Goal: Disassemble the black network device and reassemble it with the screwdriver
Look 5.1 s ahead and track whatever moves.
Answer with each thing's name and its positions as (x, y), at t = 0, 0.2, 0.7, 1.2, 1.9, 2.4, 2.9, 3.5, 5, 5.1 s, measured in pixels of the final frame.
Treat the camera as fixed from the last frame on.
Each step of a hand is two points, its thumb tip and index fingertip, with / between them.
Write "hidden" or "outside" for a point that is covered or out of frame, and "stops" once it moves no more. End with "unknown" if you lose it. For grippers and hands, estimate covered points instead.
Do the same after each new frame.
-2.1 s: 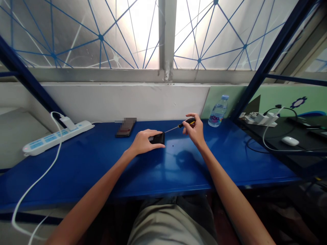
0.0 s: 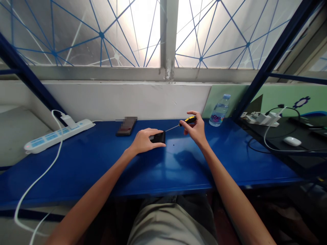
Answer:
black network device: (155, 138) (155, 138) (155, 138) (156, 141) (154, 145) (154, 145) (154, 146) (154, 145) (154, 138) (154, 137)
black and yellow screwdriver: (182, 124) (182, 124) (182, 124) (183, 126) (186, 131) (185, 132) (184, 132) (183, 132) (182, 128) (182, 128)
tiny black screw: (174, 145) (174, 145) (174, 145) (174, 145) (174, 145) (174, 145) (173, 146) (172, 148) (165, 138) (166, 138)
left hand: (166, 145)/(164, 133) (165, 145)/(163, 132) (165, 146)/(164, 133) (167, 149)/(165, 135) (167, 154)/(166, 140) (167, 155)/(166, 140) (168, 155)/(167, 140) (168, 154)/(167, 140) (166, 142)/(161, 131) (166, 142)/(161, 131)
right hand: (180, 121)/(187, 114) (180, 121)/(187, 115) (180, 121)/(186, 114) (183, 121)/(187, 117) (186, 126)/(190, 124) (185, 127)/(188, 124) (185, 127)/(187, 125) (184, 127)/(187, 125) (182, 122)/(188, 121) (183, 122)/(188, 120)

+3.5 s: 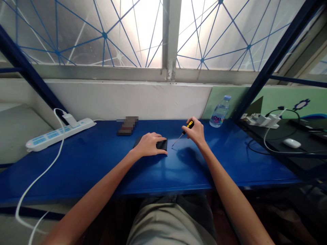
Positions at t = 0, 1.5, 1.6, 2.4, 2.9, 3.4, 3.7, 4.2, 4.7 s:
black network device: (154, 145) (155, 137) (155, 137) (154, 144) stops
tiny black screw: (172, 148) (166, 138) (167, 138) (167, 137) hidden hidden hidden hidden hidden
left hand: (169, 154)/(167, 140) (167, 142)/(162, 131) (167, 142)/(162, 131) (169, 151)/(165, 139) (167, 140)/(167, 139) stops

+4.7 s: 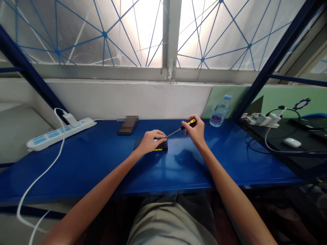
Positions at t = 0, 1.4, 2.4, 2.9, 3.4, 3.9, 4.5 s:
black network device: (153, 145) (154, 141) (155, 135) stops
left hand: (167, 139)/(168, 139) (167, 147)/(167, 129) (166, 140)/(164, 125) stops

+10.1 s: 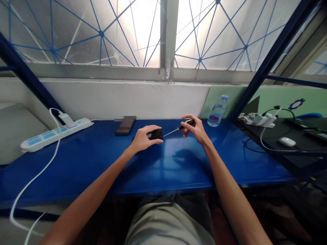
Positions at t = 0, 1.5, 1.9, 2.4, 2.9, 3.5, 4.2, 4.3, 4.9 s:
black network device: (152, 136) (152, 136) (153, 137) (153, 136) (153, 137) (151, 144) (151, 139) stops
black and yellow screwdriver: (180, 128) (183, 124) (181, 125) (181, 124) (181, 125) (181, 139) (179, 135) stops
left hand: (163, 141)/(161, 129) (164, 143)/(162, 126) (164, 144)/(163, 126) (164, 144)/(163, 126) (164, 143)/(163, 127) (164, 154)/(166, 138) (167, 148)/(167, 135) stops
right hand: (181, 124)/(182, 119) (182, 118)/(187, 117) (180, 119)/(185, 118) (181, 119)/(185, 118) (182, 118)/(185, 120) (181, 138)/(183, 140) (178, 133)/(185, 140) (178, 132)/(185, 140) (177, 132)/(182, 139)

